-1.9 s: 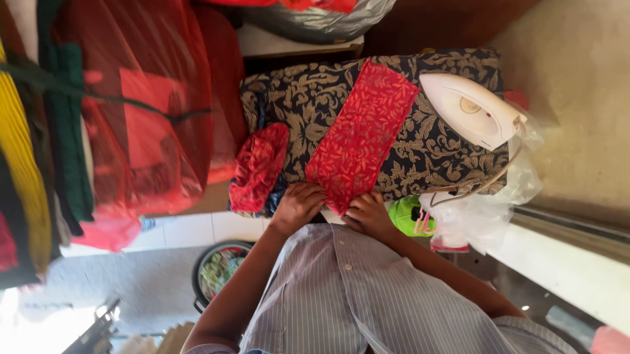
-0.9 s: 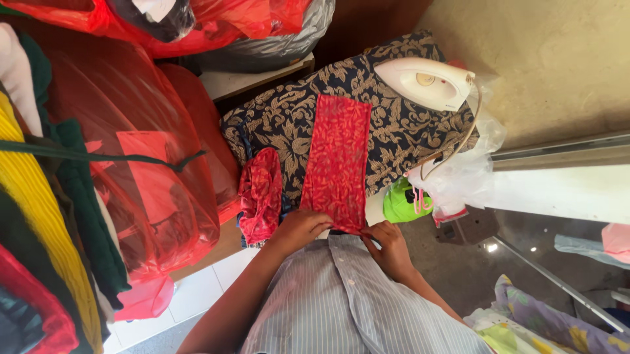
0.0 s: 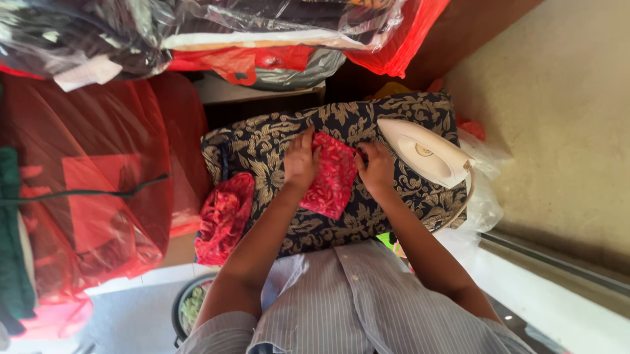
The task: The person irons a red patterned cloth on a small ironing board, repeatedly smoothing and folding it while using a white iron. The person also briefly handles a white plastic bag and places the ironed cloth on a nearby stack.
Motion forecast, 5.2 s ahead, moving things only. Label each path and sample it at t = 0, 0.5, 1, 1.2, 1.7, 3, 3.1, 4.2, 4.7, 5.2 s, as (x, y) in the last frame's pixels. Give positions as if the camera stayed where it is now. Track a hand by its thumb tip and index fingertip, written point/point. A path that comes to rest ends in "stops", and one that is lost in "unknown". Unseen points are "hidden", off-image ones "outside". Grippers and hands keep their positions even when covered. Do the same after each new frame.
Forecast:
red leaf-patterned cloth: (330, 175) (324, 179) (306, 208) (306, 208) (306, 208) (306, 208) (306, 208) (319, 204) (277, 240) (209, 296)
white iron: (425, 152) (425, 152) (415, 159) (409, 162) (321, 188) (383, 171) (381, 176) (341, 194) stops
left hand: (318, 147)/(311, 130) (331, 186)/(320, 161) (336, 228)/(325, 200) (338, 240)/(320, 203) (276, 212)/(266, 208) (275, 219)/(264, 209) (278, 215)/(264, 207) (301, 208)/(294, 198) (291, 250)/(297, 220) (155, 325)/(179, 302)
right hand: (357, 156)/(361, 145) (333, 183)/(335, 154) (412, 164)/(420, 143) (402, 168)/(412, 148) (321, 190)/(315, 174) (385, 158)/(392, 145) (380, 166)/(392, 139) (321, 236)/(325, 212) unknown

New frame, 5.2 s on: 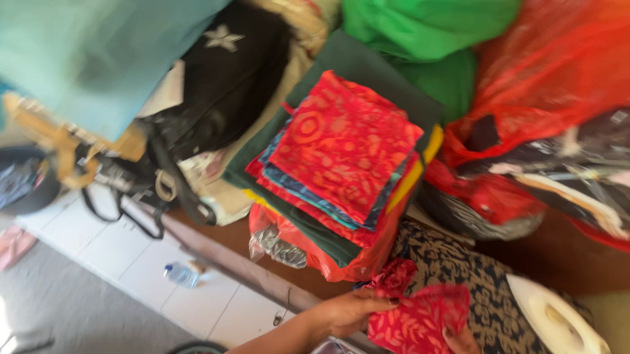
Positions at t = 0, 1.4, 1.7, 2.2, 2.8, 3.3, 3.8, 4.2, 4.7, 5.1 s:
red leaf-patterned cloth: (418, 320) (357, 136) (348, 113) (356, 105) (376, 144) stops
left hand: (392, 306)/(402, 305) (367, 121)/(368, 80) (339, 145)/(349, 108) (341, 142)/(354, 105) (372, 320)/(384, 310) (373, 341)/(386, 312) stops
right hand: (437, 341)/(443, 320) (372, 143)/(388, 103) (332, 172)/(353, 128) (333, 168)/(355, 126) (427, 302)/(443, 291) (439, 335)/(463, 332) (438, 336)/(461, 333) (437, 333)/(461, 331) stops

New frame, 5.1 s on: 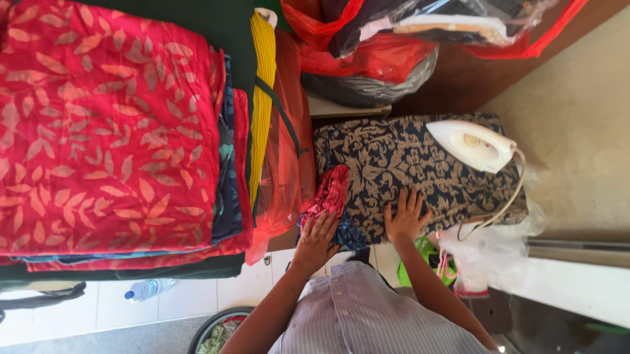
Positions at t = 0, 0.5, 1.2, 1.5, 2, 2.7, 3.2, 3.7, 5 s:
red leaf-patterned cloth: (329, 195) (329, 195) (324, 205) (378, 193) (459, 140) (423, 175) (405, 189) (399, 189) (432, 111)
left hand: (339, 246)/(336, 218) (347, 233)/(338, 218) (381, 245)/(369, 233) (379, 229)/(349, 220) (414, 182)/(404, 161) (353, 204)/(350, 193) (376, 231)/(373, 223) (377, 226)/(373, 219) (411, 136)/(408, 135)
right hand: (388, 203)/(405, 186) (392, 200)/(402, 180) (348, 174)/(347, 170) (424, 177)/(414, 169) (536, 140)/(508, 112) (493, 186)/(492, 184) (387, 192)/(382, 187) (389, 201)/(387, 201) (498, 124)/(495, 115)

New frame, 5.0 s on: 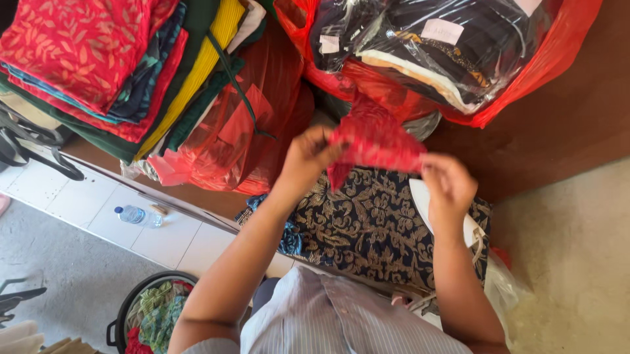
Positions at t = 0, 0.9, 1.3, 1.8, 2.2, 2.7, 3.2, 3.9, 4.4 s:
red leaf-patterned cloth: (372, 141) (356, 209) (355, 201) (352, 202) (352, 202) (353, 204) (357, 211) stops
white iron: (431, 205) (431, 205) (431, 205) (431, 205) (431, 205) (431, 205) (431, 205) (431, 205) (450, 212)
left hand: (340, 151)/(339, 150) (330, 266)/(328, 260) (346, 244)/(342, 222) (333, 245)/(321, 220) (339, 214)/(335, 193) (321, 176)/(322, 168) (339, 200)/(345, 186) (346, 225)/(345, 204) (336, 233)/(331, 211)
right hand: (421, 174)/(421, 165) (377, 268)/(377, 261) (345, 224)/(346, 207) (344, 226)/(347, 208) (345, 227)/(347, 209) (345, 226)/(349, 207) (348, 227)/(353, 209) (366, 236)/(373, 215) (456, 212)/(469, 198)

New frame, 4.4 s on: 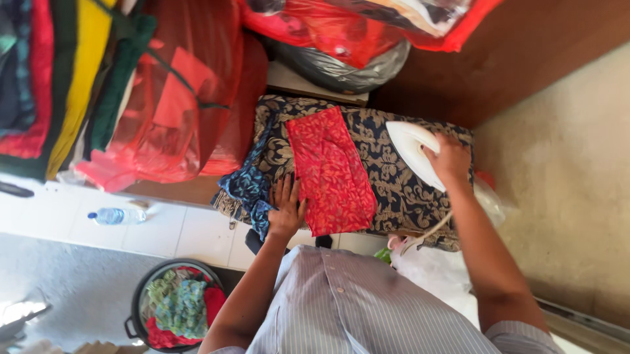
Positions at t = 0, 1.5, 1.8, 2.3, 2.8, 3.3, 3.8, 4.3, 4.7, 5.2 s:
white iron: (417, 152) (316, 146) (324, 167) (332, 190) (397, 163) (401, 145) stops
left hand: (306, 200)/(296, 179) (302, 208)/(285, 184) (302, 208)/(284, 184) (304, 209)/(284, 182) (301, 205)/(286, 180) (335, 191)/(336, 166) (330, 192)/(336, 167) (327, 195)/(333, 169) (331, 194)/(335, 170) (356, 211)/(356, 185)
right hand: (424, 151)/(435, 133) (317, 142)/(322, 130) (326, 160)/(329, 149) (337, 188)/(338, 172) (402, 161)/(412, 149) (357, 183)/(375, 161) (337, 206)/(351, 189) (335, 208)/(348, 191) (354, 223)/(364, 205) (476, 265)/(484, 260)

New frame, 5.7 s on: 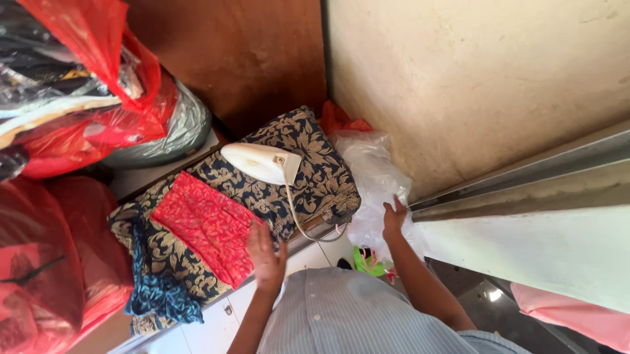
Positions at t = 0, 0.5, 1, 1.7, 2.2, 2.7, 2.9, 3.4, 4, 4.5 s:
white plastic bag: (376, 192) (369, 162) (348, 168) (157, 259) (152, 269) (149, 336) (170, 339) outside outside outside
left hand: (282, 242)/(264, 223) (338, 242)/(326, 210) (294, 219)/(295, 211) outside (133, 353)/(143, 337) outside outside outside outside outside
right hand: (384, 199)/(394, 188) (375, 198)/(379, 177) (335, 245)/(326, 227) (226, 298)/(213, 285) outside/(139, 311) outside outside outside outside outside

